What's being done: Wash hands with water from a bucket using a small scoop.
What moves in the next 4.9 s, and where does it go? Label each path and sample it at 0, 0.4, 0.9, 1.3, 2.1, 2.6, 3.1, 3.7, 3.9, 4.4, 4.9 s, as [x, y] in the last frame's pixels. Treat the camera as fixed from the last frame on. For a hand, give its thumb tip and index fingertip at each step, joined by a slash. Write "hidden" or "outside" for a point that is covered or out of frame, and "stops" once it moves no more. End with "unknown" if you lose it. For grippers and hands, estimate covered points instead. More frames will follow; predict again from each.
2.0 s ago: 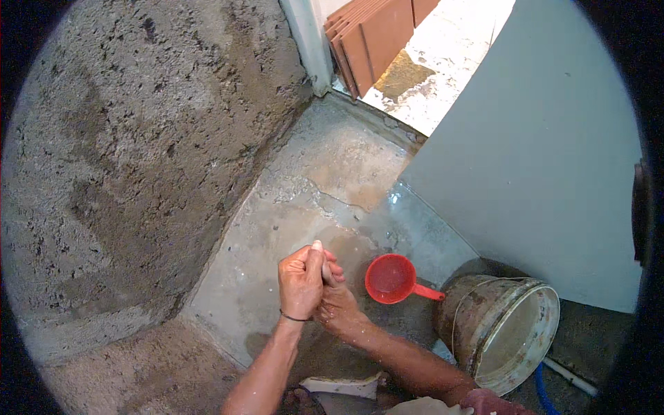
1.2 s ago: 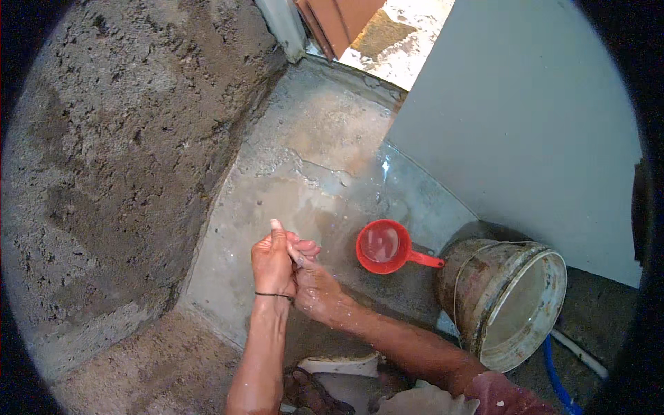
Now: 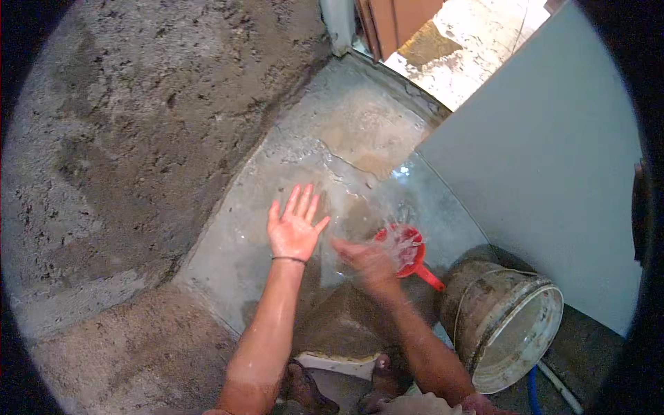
left hand: [287, 200]/[309, 185] [355, 202]/[377, 185] [303, 201]/[316, 210] [349, 219]/[353, 204] [316, 237]/[314, 234] [348, 222]/[342, 221] [357, 232]/[336, 225] [344, 230]/[343, 220] [349, 223]/[356, 218] [331, 208]/[352, 205] [300, 217]/[300, 203]
right hand: [342, 246]/[339, 231] [412, 168]/[356, 149] [340, 241]/[342, 222] [386, 215]/[380, 198] [406, 239]/[408, 236] [344, 233]/[345, 222] [362, 223]/[346, 234] [411, 231]/[403, 241] [422, 227]/[414, 229] [337, 216]/[329, 205] [391, 247]/[395, 249]

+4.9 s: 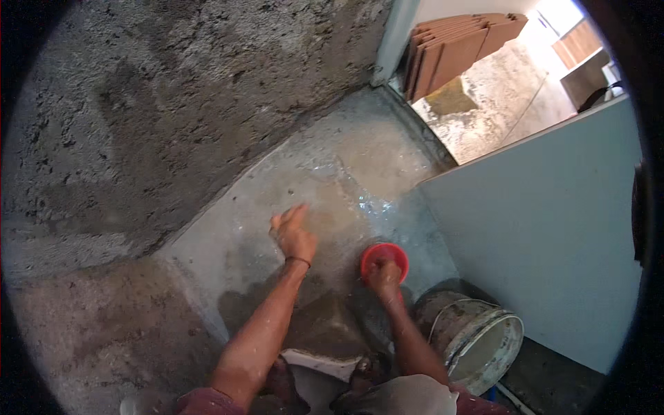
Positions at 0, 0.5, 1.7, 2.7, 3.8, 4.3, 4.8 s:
left hand: [303, 223]/[306, 210] [325, 238]/[326, 224] [350, 255]/[353, 233] [310, 275]/[304, 267] [313, 276]/[309, 269] [310, 286]/[304, 282] [308, 296]/[302, 291]
right hand: [373, 265]/[375, 268] [343, 242]/[334, 230] [322, 261]/[324, 241] [337, 255]/[336, 258] [341, 265]/[337, 262] [351, 248]/[351, 237] [331, 268]/[326, 268]

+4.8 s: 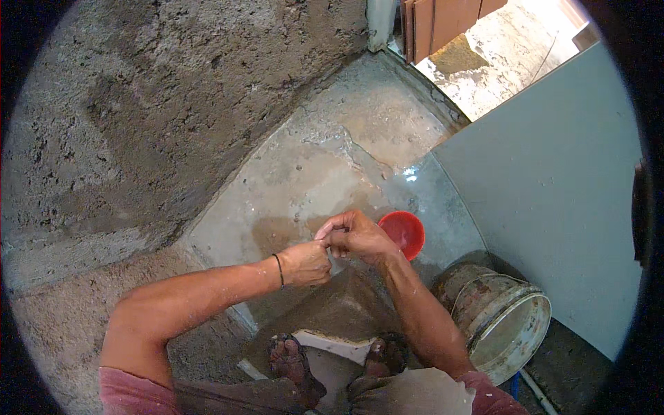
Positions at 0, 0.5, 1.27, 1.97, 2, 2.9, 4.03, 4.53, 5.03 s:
left hand: [310, 275]/[304, 269] [310, 271]/[302, 267] [322, 228]/[327, 214] [321, 219]/[323, 206] [323, 215]/[325, 198] [327, 189]/[326, 195] [332, 194]/[315, 197] [307, 195]/[326, 195] [312, 197]/[334, 192]
right hand: [325, 241]/[321, 242] [321, 239]/[320, 241] [391, 225]/[396, 230] [258, 272]/[260, 268] [254, 274]/[256, 271] [258, 267]/[247, 249] [250, 306]/[254, 261] [340, 225]/[339, 217] [385, 220]/[381, 230]

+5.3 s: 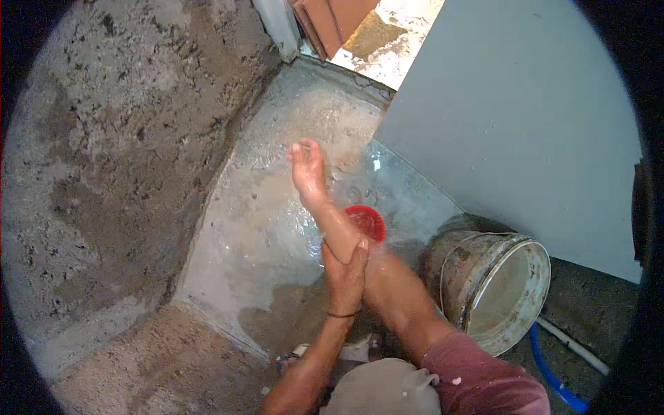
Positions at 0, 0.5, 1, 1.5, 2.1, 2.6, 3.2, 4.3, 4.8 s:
left hand: [338, 240]/[317, 227] [248, 220]/[263, 228] [306, 252]/[308, 238] [311, 257]/[299, 238] [336, 276]/[315, 264] [350, 290]/[338, 287] [360, 286]/[348, 280] [305, 231]/[276, 227] [270, 233]/[279, 227]
right hand: [278, 163]/[278, 157] [253, 229]/[264, 225] [262, 222]/[263, 204] [281, 216]/[284, 201] [280, 221]/[283, 209] [281, 221]/[284, 207] [285, 204]/[287, 201] [277, 220]/[281, 214] [264, 224]/[269, 218]

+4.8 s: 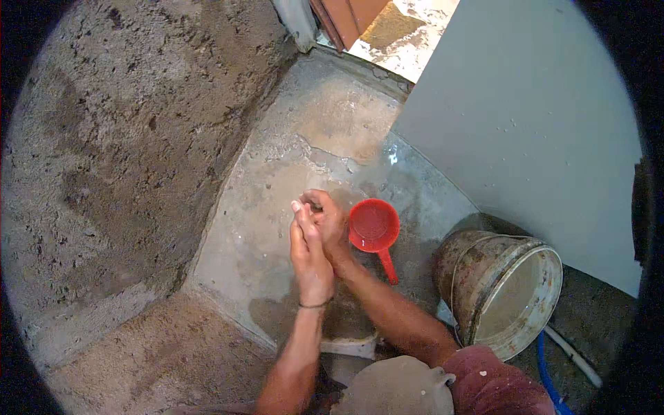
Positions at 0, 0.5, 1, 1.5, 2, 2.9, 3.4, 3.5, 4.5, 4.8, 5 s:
left hand: [305, 216]/[315, 210] [301, 215]/[321, 218] [281, 239]/[273, 246] [268, 229]/[288, 223] [282, 221]/[305, 217] [261, 214]/[305, 218] [263, 217]/[304, 220] [264, 217]/[305, 220] [298, 236]/[299, 227] [305, 229]/[311, 235] [302, 232]/[310, 235]
right hand: [300, 206]/[305, 200] [306, 218]/[308, 220] [364, 215]/[368, 218] [306, 241]/[301, 232] [299, 220]/[301, 231] [310, 247]/[300, 241] [312, 246]/[304, 238] [313, 246]/[306, 237] [355, 212]/[357, 221] [365, 215]/[364, 223] [337, 230]/[328, 239]

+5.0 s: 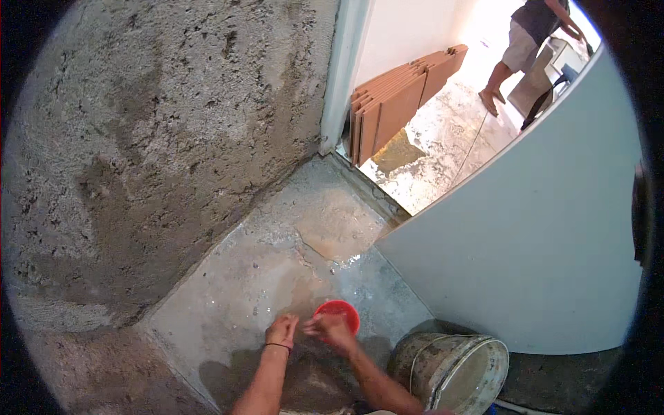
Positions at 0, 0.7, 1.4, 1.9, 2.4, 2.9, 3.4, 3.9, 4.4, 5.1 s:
red plastic water scoop: [338, 319] [317, 298] [501, 358] [459, 376] [492, 362] [318, 310] [342, 311] [356, 312] stops
left hand: [277, 313]/[284, 317] [277, 314]/[290, 316] [276, 298]/[272, 299] [288, 287]/[308, 278] [295, 288]/[309, 279] [283, 296]/[286, 295] [257, 306]/[265, 323] [300, 296]/[321, 292] [404, 351]/[405, 333] [311, 272]/[310, 280]
right hand: [313, 318]/[304, 324] [332, 323]/[337, 314] [486, 380]/[503, 372] [460, 391]/[457, 396] [503, 393]/[507, 387] [344, 332]/[345, 332] [351, 309]/[359, 306] [330, 289]/[315, 286] [307, 259]/[311, 241] [293, 314]/[297, 285]

